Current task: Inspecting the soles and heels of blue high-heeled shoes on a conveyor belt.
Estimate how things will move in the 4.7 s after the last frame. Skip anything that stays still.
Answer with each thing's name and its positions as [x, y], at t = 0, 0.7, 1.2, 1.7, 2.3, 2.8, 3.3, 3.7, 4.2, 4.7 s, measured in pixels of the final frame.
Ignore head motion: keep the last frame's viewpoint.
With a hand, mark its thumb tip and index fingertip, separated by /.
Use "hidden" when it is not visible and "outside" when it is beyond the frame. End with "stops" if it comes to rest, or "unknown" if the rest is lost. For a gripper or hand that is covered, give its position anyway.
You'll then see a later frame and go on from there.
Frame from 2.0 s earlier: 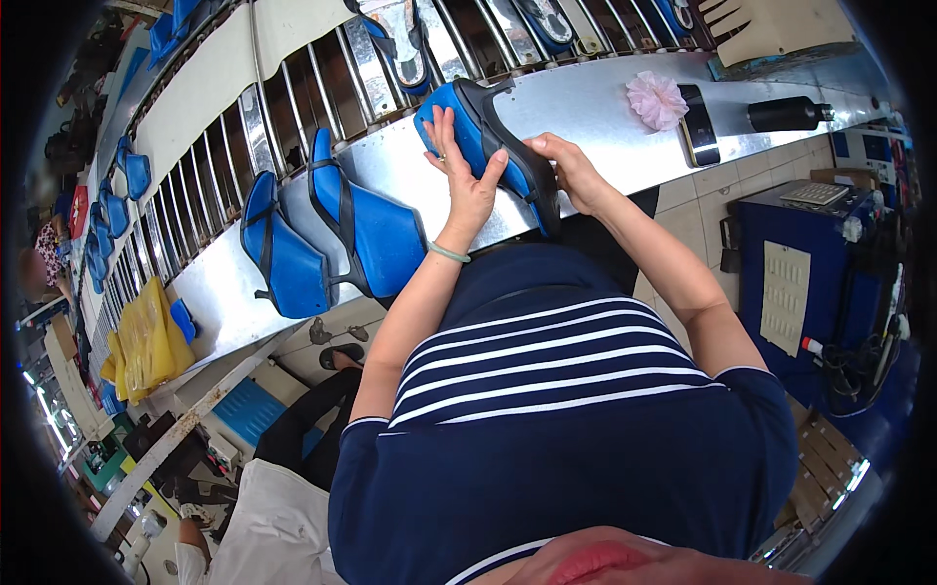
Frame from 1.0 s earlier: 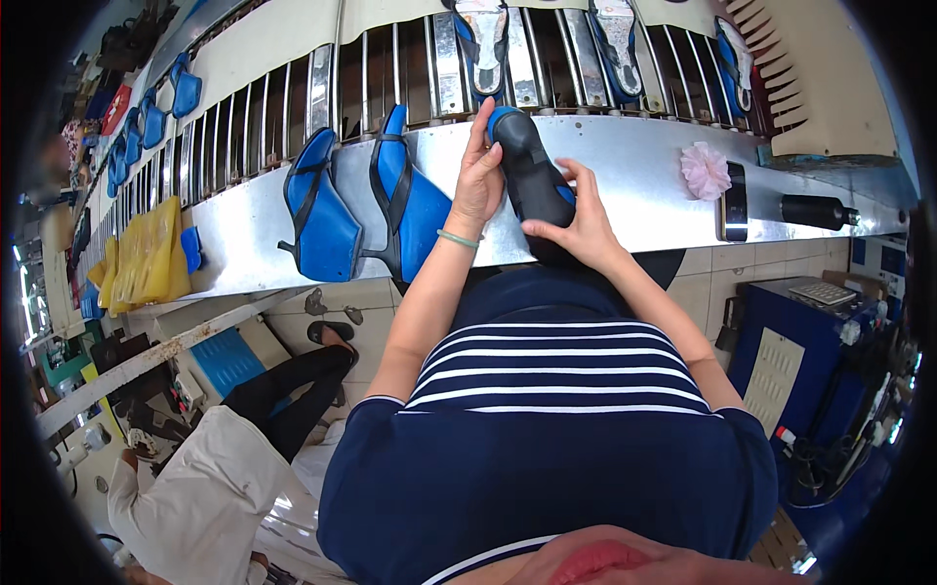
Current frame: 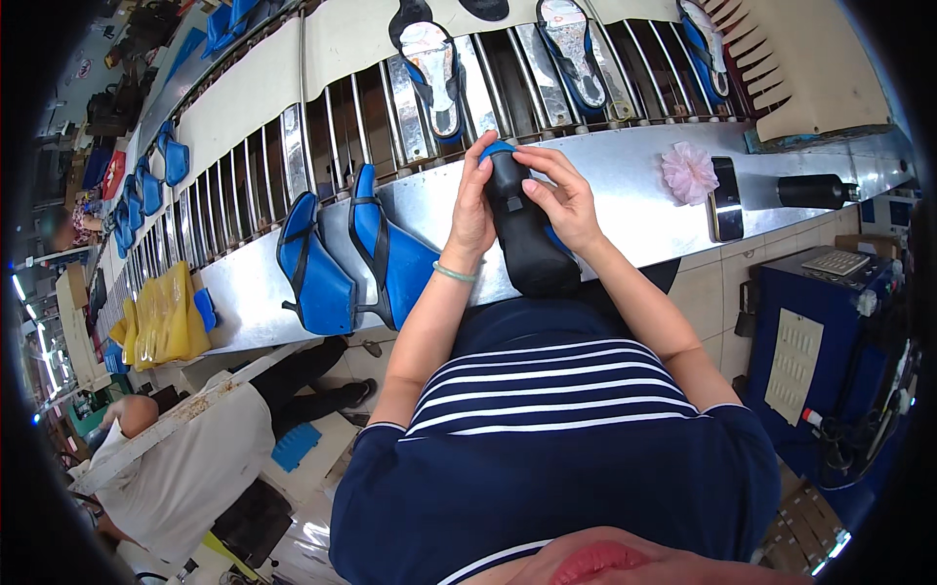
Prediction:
blue high-heeled shoe with black sole: [524, 222] [527, 219] [537, 222] [527, 222] [532, 220] [564, 212] [534, 198] [528, 196] [538, 212] [539, 212]
left hand: [485, 161]/[492, 133] [500, 161]/[500, 128] [509, 161]/[508, 130] [481, 164]/[492, 132] [489, 160]/[497, 130] [533, 134]/[542, 117] [523, 172]/[490, 101] [514, 167]/[480, 101] [512, 187]/[494, 139] [517, 186]/[498, 139]
right hand: [526, 187]/[515, 157] [525, 170]/[523, 155] [553, 173]/[544, 153] [533, 193]/[524, 160] [522, 214]/[529, 156] [544, 227]/[557, 169] [526, 228]/[518, 166] [513, 206]/[511, 166] [521, 213]/[526, 176] [550, 147]/[523, 153]

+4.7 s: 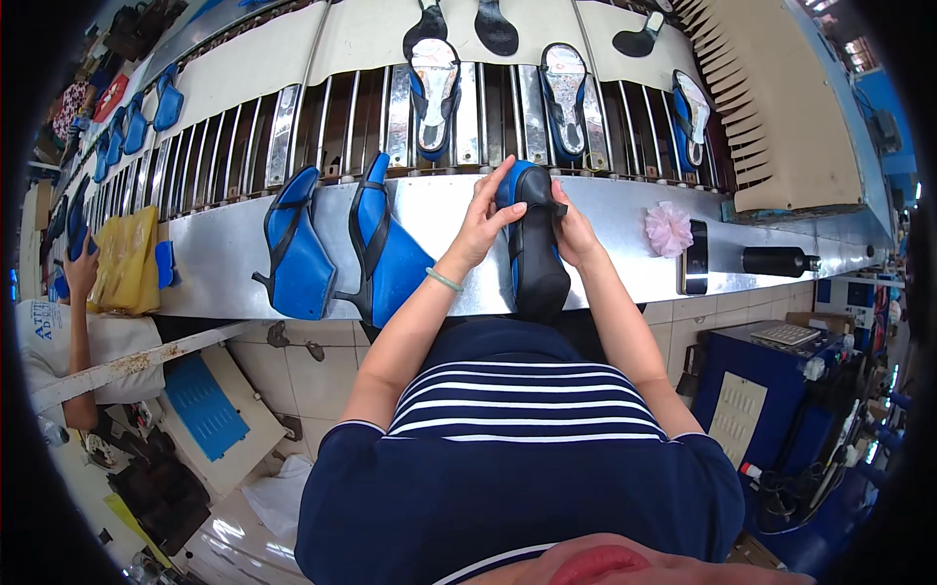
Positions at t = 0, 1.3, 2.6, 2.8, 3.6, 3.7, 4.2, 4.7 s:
right hand: [558, 180]/[529, 181] [562, 173]/[532, 171] [540, 238]/[547, 179] [512, 224]/[531, 173] [520, 215]/[529, 183] [520, 214]/[530, 183] [526, 210]/[534, 182] [525, 211]/[538, 187]

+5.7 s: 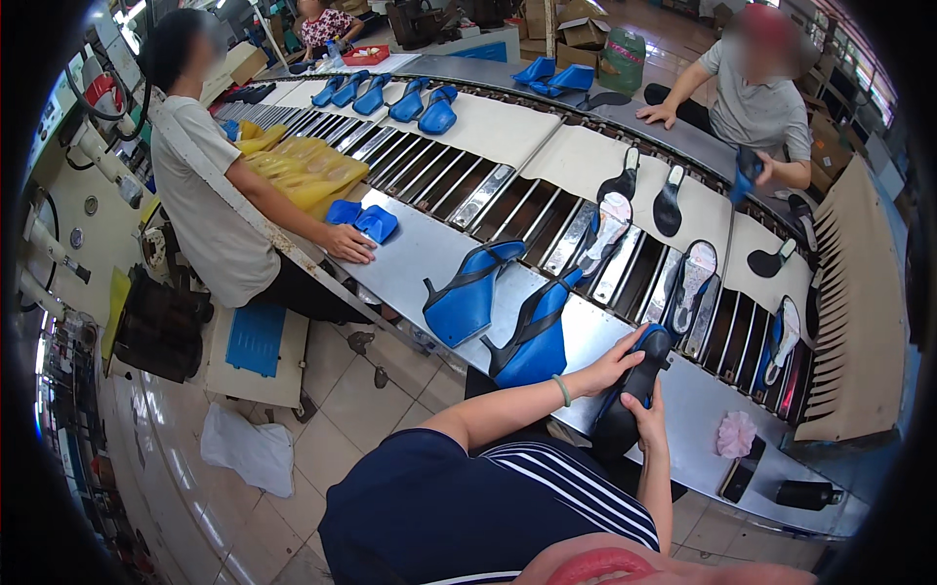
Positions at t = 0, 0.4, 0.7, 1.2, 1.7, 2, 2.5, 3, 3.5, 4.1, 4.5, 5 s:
blue high-heeled shoe with black sole: [632, 388] [629, 392] [613, 388] [609, 365] [614, 363] [615, 366] [620, 381] [621, 382] [624, 385] stops
left hand: [643, 354]/[648, 326] [638, 352]/[644, 324] [612, 360]/[616, 324] [603, 352]/[609, 329] [613, 343]/[614, 324] [616, 344]/[616, 326] [637, 365]/[637, 335] [635, 360]/[631, 332] [644, 356]/[639, 327] [651, 371]/[651, 328] [636, 377]/[648, 327] [638, 366]/[645, 332]
right hand: [623, 398]/[648, 369] [618, 395]/[645, 369] [594, 394]/[638, 364] [575, 394]/[635, 359] [579, 394]/[638, 356] [582, 394]/[641, 358] [615, 376]/[651, 355] [621, 370]/[649, 353] [625, 373]/[656, 355] [609, 390]/[667, 360] [612, 395]/[669, 362] [605, 388]/[665, 358]

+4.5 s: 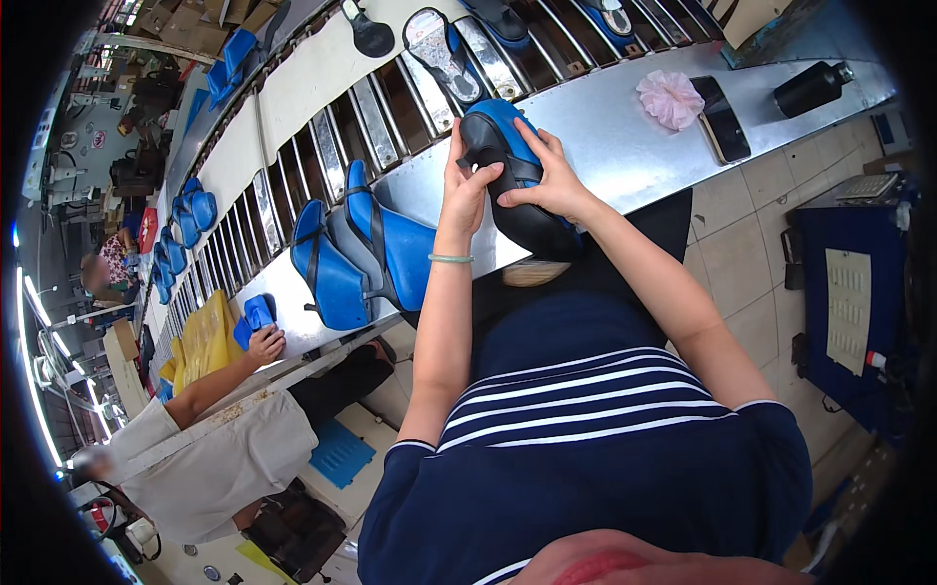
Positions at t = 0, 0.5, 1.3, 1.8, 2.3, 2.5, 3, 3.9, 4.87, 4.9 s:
blue high-heeled shoe with black sole: [515, 178] [509, 175] [574, 163] [570, 171] [561, 177] [545, 185] [525, 182] [535, 171] [565, 170] [565, 172]
left hand: [498, 168]/[461, 119] [491, 158]/[466, 125] [572, 164]/[540, 118] [574, 171]/[543, 127] [546, 169]/[521, 135] [521, 166]/[493, 140] [513, 184]/[481, 154] [514, 169]/[492, 146] [539, 137]/[525, 104] [537, 137]/[523, 103]
right hand: [504, 204]/[517, 119] [495, 204]/[512, 120] [577, 168]/[557, 134] [582, 168]/[553, 144] [567, 183]/[543, 147] [552, 212]/[531, 145] [549, 233]/[519, 138] [557, 230]/[534, 128] [601, 188]/[548, 161] [601, 183]/[548, 161]

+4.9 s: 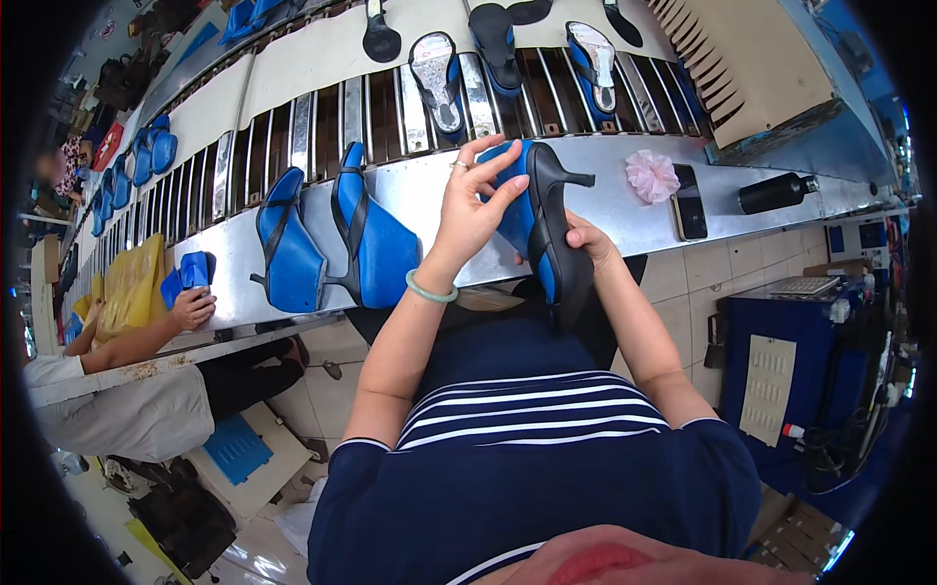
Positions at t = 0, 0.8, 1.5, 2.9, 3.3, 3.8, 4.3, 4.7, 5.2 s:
blue high-heeled shoe with black sole: [539, 222] [524, 226] [517, 217] [504, 226] [496, 199] [480, 205] [487, 201] stops
left hand: [525, 184]/[522, 149] [503, 186]/[500, 152] [464, 171]/[476, 147] [452, 175]/[467, 152] [460, 187]/[463, 153] [451, 204]/[451, 169] unknown
right hand: [570, 241]/[521, 207] [554, 231]/[506, 212] [512, 240]/[515, 168] [502, 202]/[504, 171] [520, 210]/[509, 155] [518, 241]/[505, 171] [515, 249]/[511, 179] [501, 256]/[518, 187] [496, 255]/[517, 192]

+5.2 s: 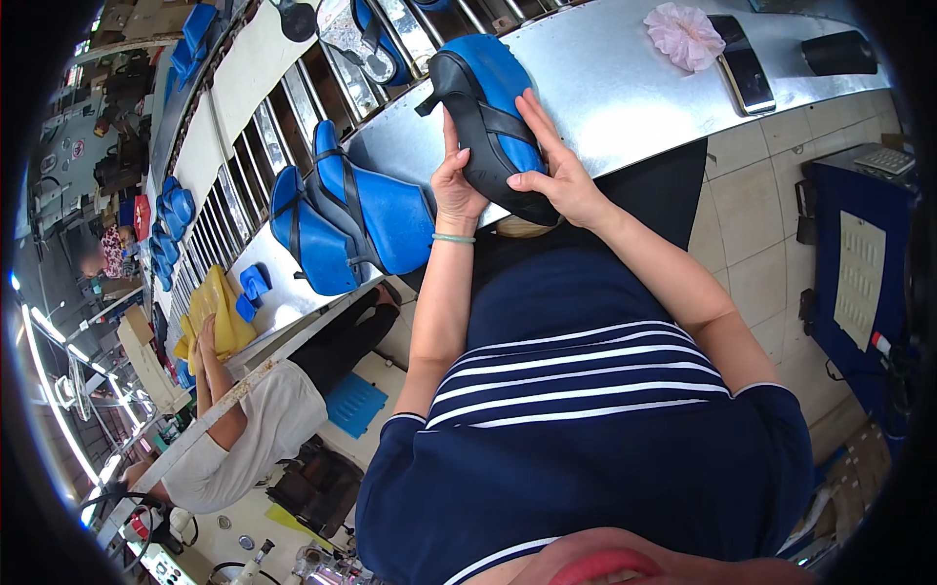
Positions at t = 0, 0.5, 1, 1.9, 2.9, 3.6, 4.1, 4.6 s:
blue high-heeled shoe with black sole: [490, 124] [494, 119] [493, 112] [490, 112] [544, 117] [559, 118] stops
left hand: [467, 154]/[451, 104] [468, 145]/[452, 96] [515, 187]/[460, 107] [496, 175]/[453, 113] [525, 161]/[509, 107] [586, 171]/[550, 100] [568, 118]/[525, 54] [554, 85]/[512, 41]
right hand: [515, 182]/[517, 99] [511, 189]/[532, 94] [504, 194]/[530, 95] [506, 197]/[528, 100] [566, 116]/[549, 103] [599, 118]/[557, 117] [589, 131]/[559, 111] [584, 135]/[555, 112]

